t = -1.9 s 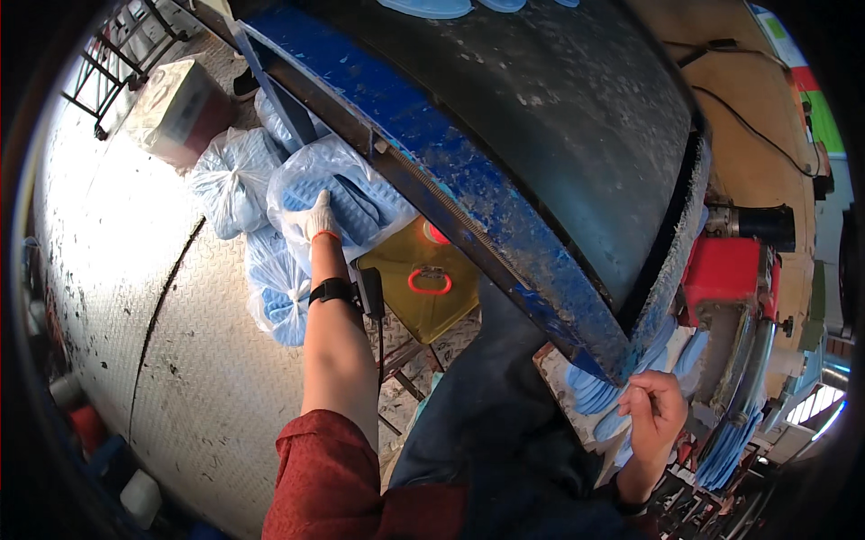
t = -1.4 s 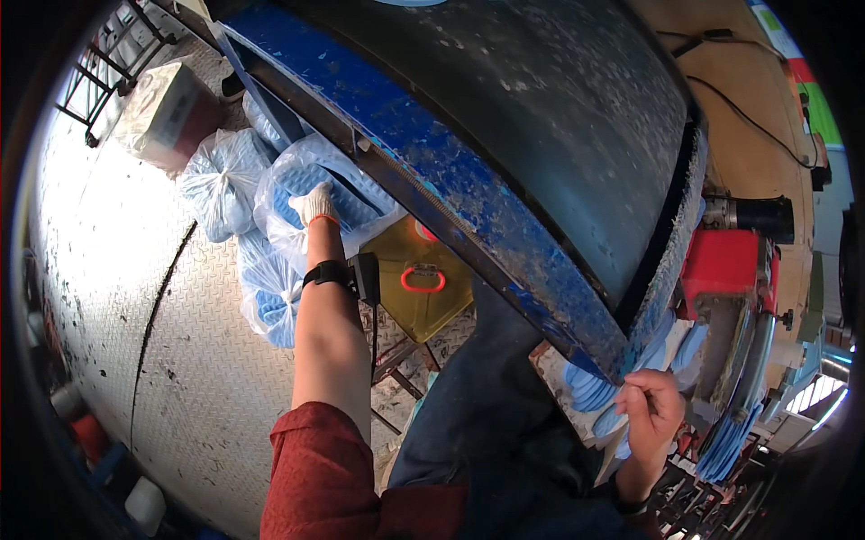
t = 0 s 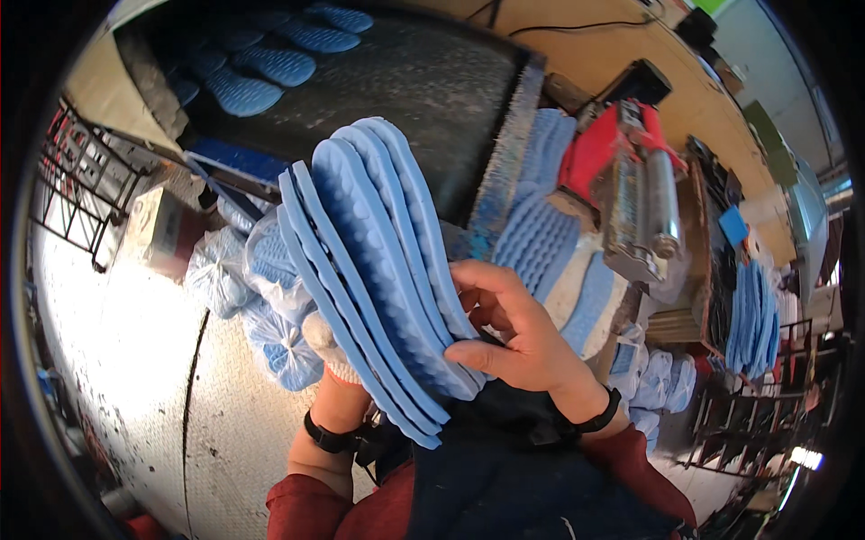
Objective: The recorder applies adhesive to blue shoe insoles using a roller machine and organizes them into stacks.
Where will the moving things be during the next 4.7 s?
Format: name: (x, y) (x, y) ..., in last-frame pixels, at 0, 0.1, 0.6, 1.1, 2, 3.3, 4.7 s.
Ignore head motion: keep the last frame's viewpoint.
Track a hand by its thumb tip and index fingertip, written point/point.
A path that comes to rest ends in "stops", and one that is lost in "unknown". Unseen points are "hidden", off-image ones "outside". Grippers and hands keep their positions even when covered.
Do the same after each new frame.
stack of blue insoles: (378, 277) (418, 275) (526, 289) (490, 280) (588, 303) (576, 307) (571, 324)
blue insole: (589, 300) (589, 300) (589, 300) (589, 300) (643, 244) (656, 228) (656, 228)
left hand: (333, 299)/(369, 251) (367, 296)/(404, 244) (475, 320)/(499, 252) (460, 344)/(496, 275) (602, 295)/(590, 293) (576, 295)/(559, 277) (674, 162)/(647, 123)
right hand: (447, 360)/(444, 270) (487, 360)/(492, 270) (566, 381)/(562, 374) (561, 385)/(564, 356) (657, 240)/(648, 236) (596, 309)/(602, 309) (668, 290)/(663, 284)

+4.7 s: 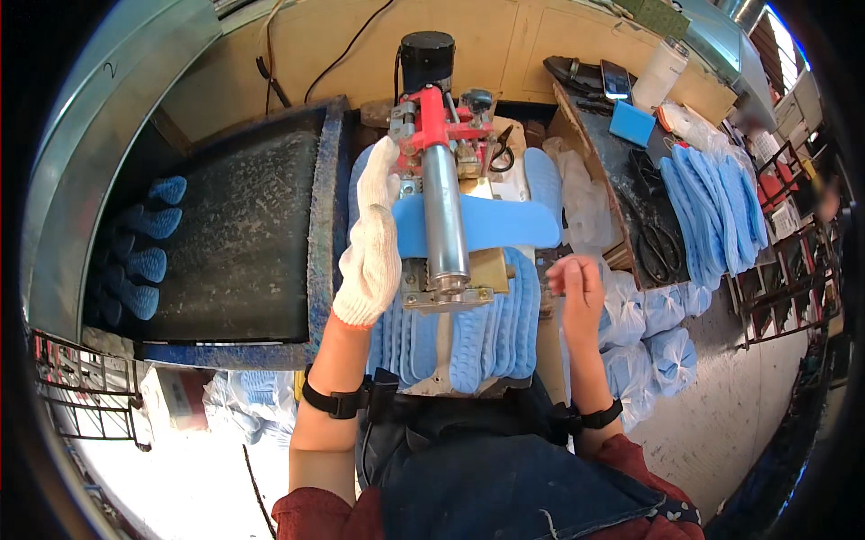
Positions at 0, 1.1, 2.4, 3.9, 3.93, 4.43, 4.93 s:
blue insole: (473, 223) (330, 311) (168, 302) stops
blue insole: hidden hidden (456, 205) (204, 244) (205, 243) (175, 259) (175, 259)
blue insole: hidden hidden hidden hidden hidden (534, 235) (471, 215)
left hand: (365, 212)/(380, 145) (328, 312)/(297, 284) (311, 214)/(332, 157) (206, 248)/(179, 240) (205, 251)/(178, 241) (210, 240)/(214, 213) (340, 169)/(363, 133)
right hand: (558, 267)/(551, 262) (510, 299)/(517, 261) (520, 233)/(503, 204) (486, 311)/(492, 301) (487, 310)/(491, 300) (526, 269)/(536, 245) (503, 241)/(496, 215)

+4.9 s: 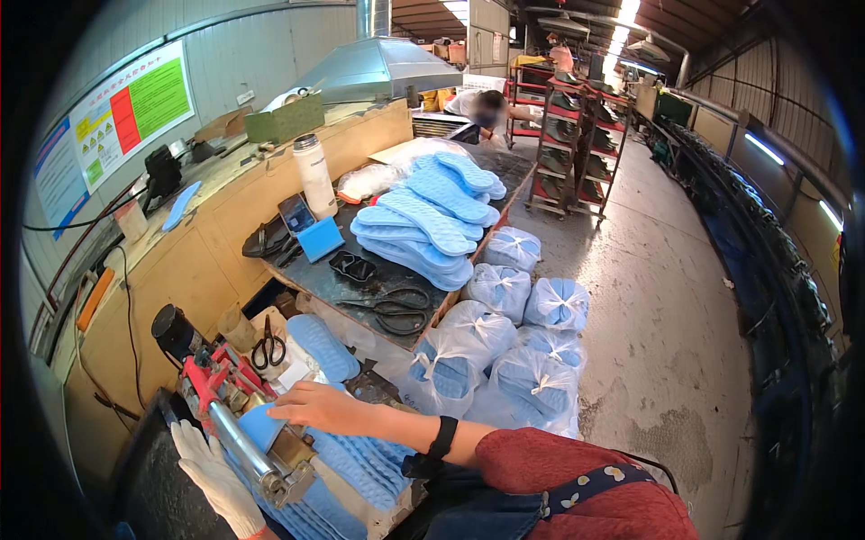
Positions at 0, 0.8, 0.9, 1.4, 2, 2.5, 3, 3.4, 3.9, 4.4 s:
blue insole: (259, 427) (252, 492) (262, 512) (178, 534) (150, 536) stops
blue insole: hidden hidden hidden (352, 459) (331, 368) (281, 398) (265, 422) (274, 483) (202, 500) (130, 512)
blue insole: hidden hidden hidden hidden hidden hidden hidden hidden (364, 464) (399, 458)
left hand: (177, 462)/(175, 426) (267, 508)/(246, 483) (268, 513)/(253, 489) (173, 528)/(170, 519) (123, 515)/(127, 520) (170, 482)/(170, 442) (199, 456)/(197, 438) (239, 495)/(253, 478) (157, 512)/(156, 498) (122, 502)/(124, 492)
right hand: (298, 419)/(272, 413) (331, 491)/(336, 482) (330, 493)/(330, 481) (345, 474)/(340, 446) (361, 408)/(351, 389) (301, 390)/(269, 392) (342, 455)/(330, 428) (356, 457)/(356, 450) (362, 447)/(344, 434) (387, 440)/(374, 430)

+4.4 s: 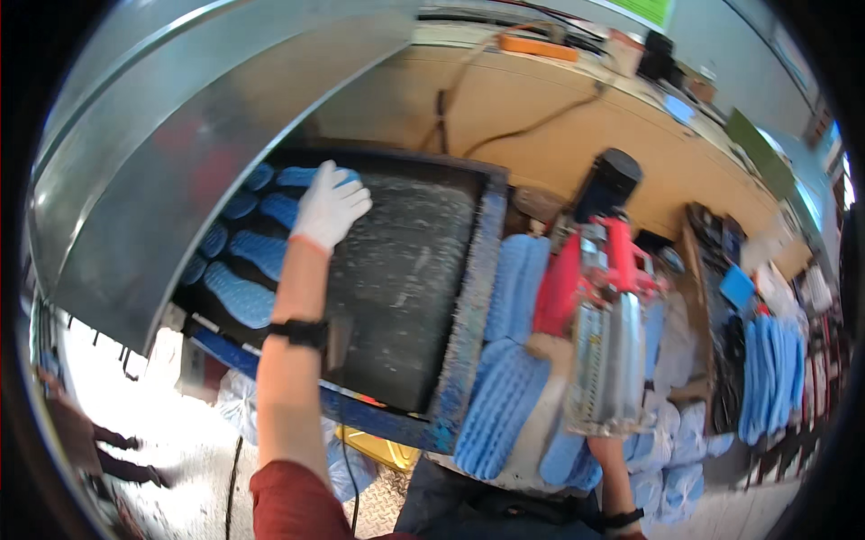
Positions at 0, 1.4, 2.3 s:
blue insole: (565, 448) (595, 355) (365, 328)
left hand: (335, 171)/(351, 171) (547, 347)/(546, 312) (323, 312)/(351, 300)
right hand: (580, 431)/(585, 414) (548, 419)/(545, 413) (603, 408)/(603, 393)

